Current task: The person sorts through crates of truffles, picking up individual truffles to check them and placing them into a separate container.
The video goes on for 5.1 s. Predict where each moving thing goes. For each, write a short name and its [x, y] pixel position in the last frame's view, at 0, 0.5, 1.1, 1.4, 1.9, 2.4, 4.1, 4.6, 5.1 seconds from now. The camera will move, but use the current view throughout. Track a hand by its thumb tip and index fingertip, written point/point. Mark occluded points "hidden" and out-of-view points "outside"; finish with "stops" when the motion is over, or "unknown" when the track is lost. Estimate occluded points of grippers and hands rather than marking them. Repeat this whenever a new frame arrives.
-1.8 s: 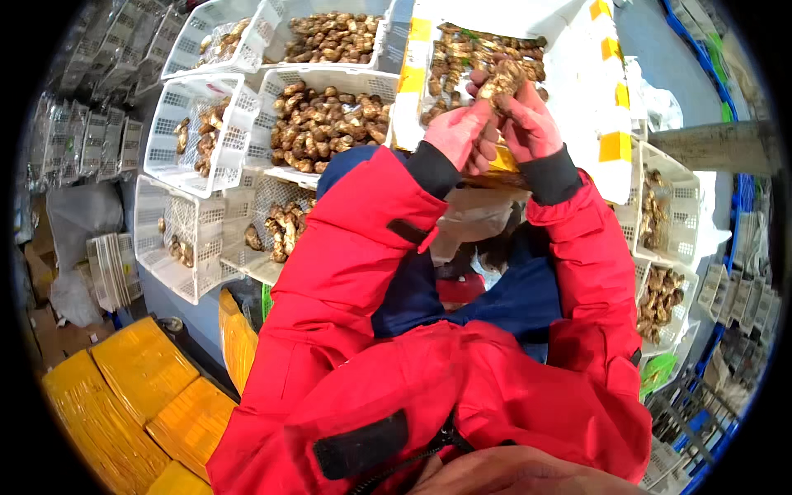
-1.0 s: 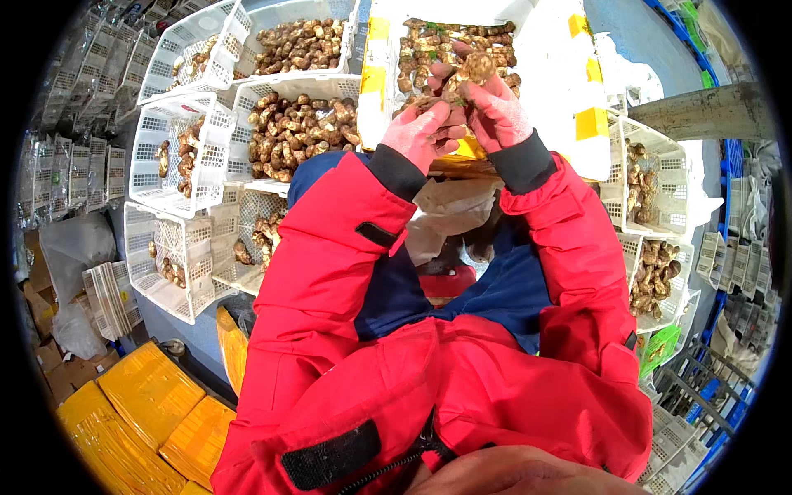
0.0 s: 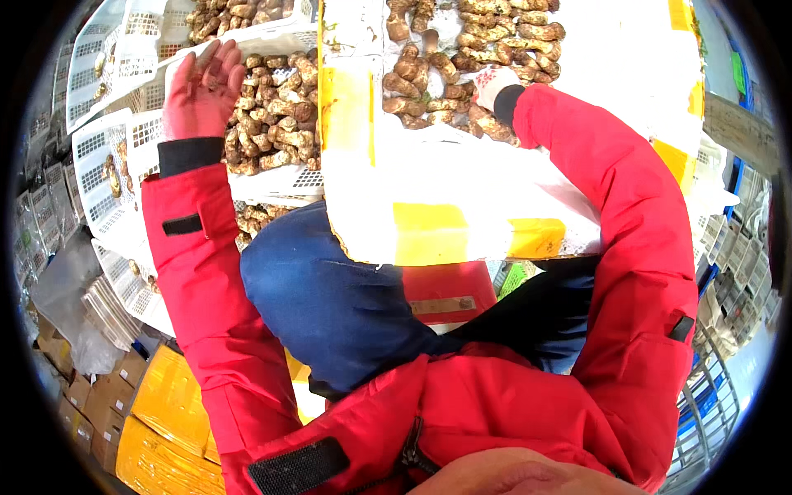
stubby brown mushroom: hidden [534, 72] [552, 160] [575, 148] [597, 141] [564, 181] [565, 161] [547, 129] [547, 147]
left hand: [186, 61]/[214, 44] [432, 101]/[464, 101] [404, 114]/[418, 82] [462, 132]/[468, 108] [491, 145]/[510, 122] [517, 179]/[556, 187] [529, 162]/[543, 196] [514, 154]/[542, 160] [536, 181]/[526, 163]
right hand: [476, 97]/[484, 85] [576, 115]/[569, 47] [579, 181]/[553, 106] [611, 172]/[571, 86] [613, 160]/[591, 81] [595, 239]/[577, 99] [589, 195]/[582, 113] [604, 165]/[579, 69] [563, 212]/[590, 79]

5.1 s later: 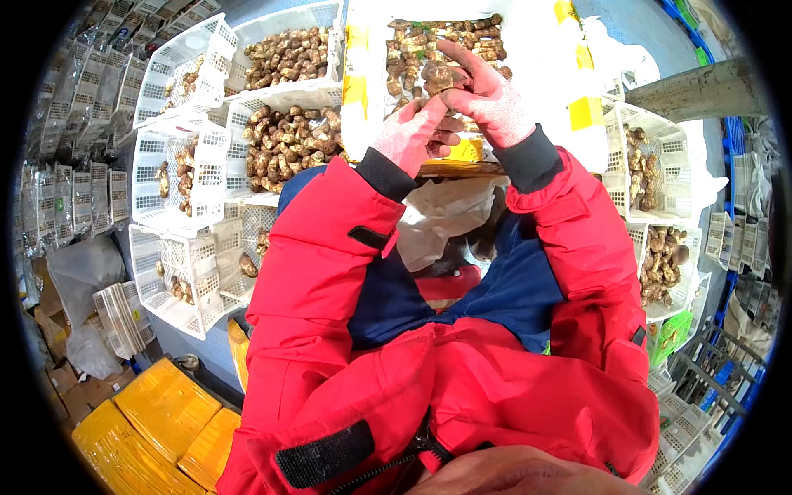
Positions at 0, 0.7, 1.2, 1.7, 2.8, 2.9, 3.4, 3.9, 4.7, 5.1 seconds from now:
stubby brown mushroom: [439, 82] [471, 78] [430, 95] [458, 79] [388, 100] [404, 85] hidden hidden hidden hidden
left hand: [440, 99]/[448, 109] [430, 95]/[454, 108] [387, 74]/[431, 75] [399, 79]/[440, 80] [355, 77]/[387, 69] [361, 62]/[393, 55] [346, 62]/[384, 68] [343, 63]/[388, 61] [317, 84]/[357, 80] [323, 74]/[364, 72]
right hand: [451, 100]/[442, 46] [481, 88]/[461, 49] [467, 83]/[447, 56] [458, 98]/[451, 66] [466, 51]/[446, 21] [441, 83]/[427, 46] [628, 164]/[632, 159] [485, 117]/[474, 114] [497, 163]/[500, 162] [496, 163]/[500, 162]

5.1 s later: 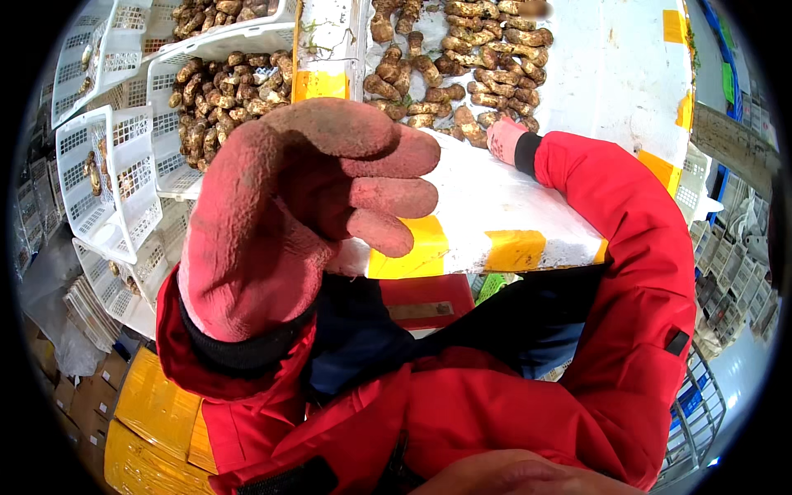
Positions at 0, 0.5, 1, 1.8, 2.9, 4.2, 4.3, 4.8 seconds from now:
large brown-capped mushroom: hidden [509, 107] [570, 186] [595, 187] [582, 200] hidden hidden hidden
left hand: [228, 133]/[347, 111] [277, 109]/[387, 94] [557, 207]/[563, 156] [544, 187]/[564, 172] [546, 216]/[563, 205] [239, 263]/[253, 252] [234, 258]/[249, 245] [161, 222]/[176, 192]
right hand: [501, 139]/[506, 139] [516, 114]/[511, 102] [583, 261]/[603, 248] [623, 230]/[641, 134] [648, 215]/[658, 168] [494, 122]/[491, 115] [489, 129]/[487, 113] [495, 58]/[492, 48]

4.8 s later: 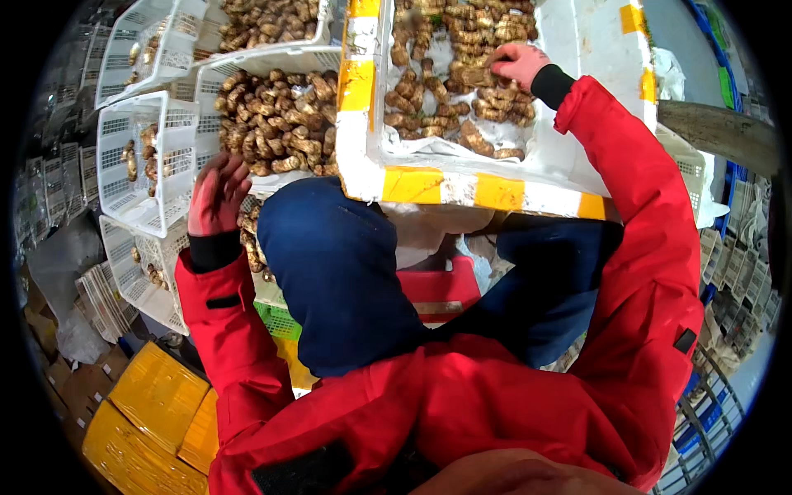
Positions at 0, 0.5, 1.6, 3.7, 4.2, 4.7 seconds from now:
large brown-capped mushroom: [475, 139] [475, 139] [475, 139] [481, 66] [492, 80] [491, 70]
slender brown mushroom: [474, 75] [502, 75] [489, 105] hidden hidden hidden
left hand: [208, 173]/[224, 155] [369, 110]/[435, 95] [336, 100]/[378, 99] [498, 148]/[500, 112] [499, 152]/[480, 99] [519, 164]/[503, 98]
right hand: [493, 71]/[491, 63] [520, 86]/[513, 73] [495, 100]/[497, 91] [528, 178]/[538, 130] [520, 150]/[518, 91] [523, 141]/[526, 86]

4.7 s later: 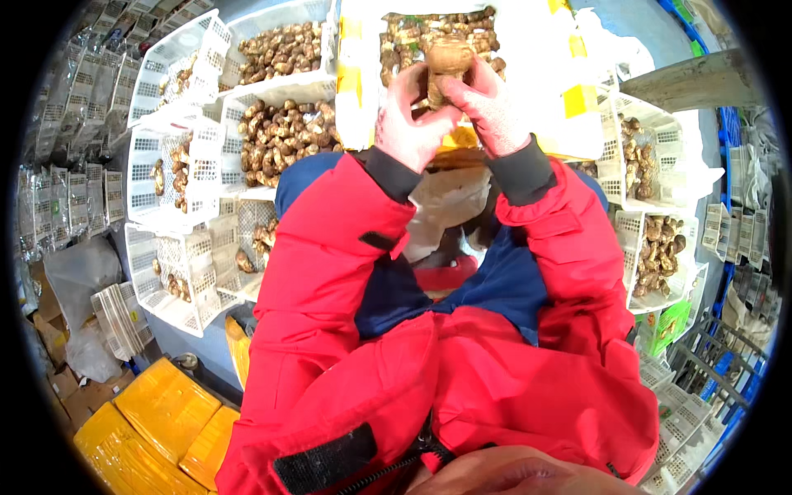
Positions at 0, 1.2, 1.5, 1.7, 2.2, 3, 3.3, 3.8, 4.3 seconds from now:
mushroom with bulbous white stem: hidden [425, 91] [421, 37] [427, 45] [428, 62] [417, 69] [398, 67] [413, 79] [416, 74]
left hand: [456, 105]/[436, 69] [255, 216]/[263, 211] [288, 93]/[313, 93] [396, 53]/[435, 65] [434, 98]/[401, 74] [408, 78]/[410, 59] [403, 84]/[391, 57] [417, 86]/[409, 63] [427, 91]/[415, 57]
right hand: [448, 84]/[446, 55] [427, 97]/[427, 83] [427, 29]/[411, 15] [445, 32]/[422, 12] [436, 74]/[427, 35] [456, 56]/[442, 33] [434, 86]/[433, 49] [456, 74]/[445, 48] [467, 87]/[463, 57]

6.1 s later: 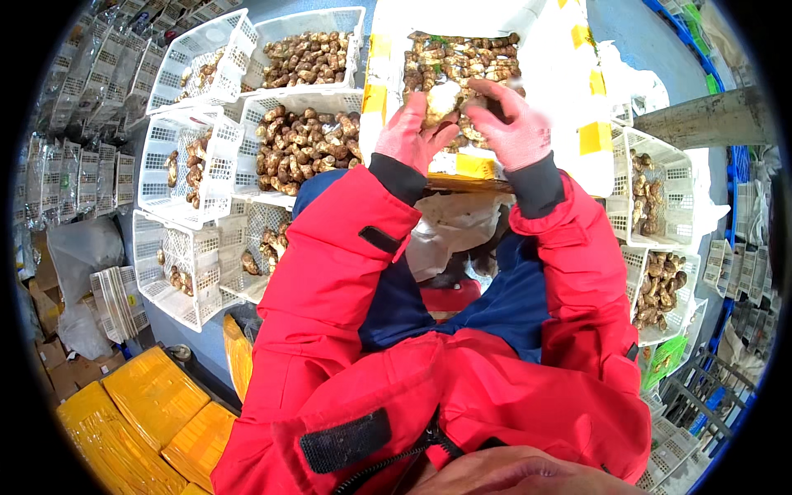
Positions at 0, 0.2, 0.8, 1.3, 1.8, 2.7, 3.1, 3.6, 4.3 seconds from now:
mushroom with bulbous white stem: [442, 103] [448, 102] [257, 165] hidden hidden hidden hidden hidden hidden
left hand: [419, 98]/[431, 92] [433, 101]/[443, 91] [253, 179]/[259, 168] [184, 257]/[194, 250] [274, 124]/[299, 116] [383, 113]/[409, 107] [404, 135]/[432, 139] [408, 123]/[434, 129] [407, 122]/[434, 129]
right hand: [474, 110]/[478, 86] [483, 101]/[479, 82] [476, 140]/[465, 135] [488, 99]/[483, 96] [478, 99]/[479, 93] [461, 83]/[459, 78] [455, 109]/[461, 113] [468, 116]/[472, 118] [475, 108]/[470, 108]

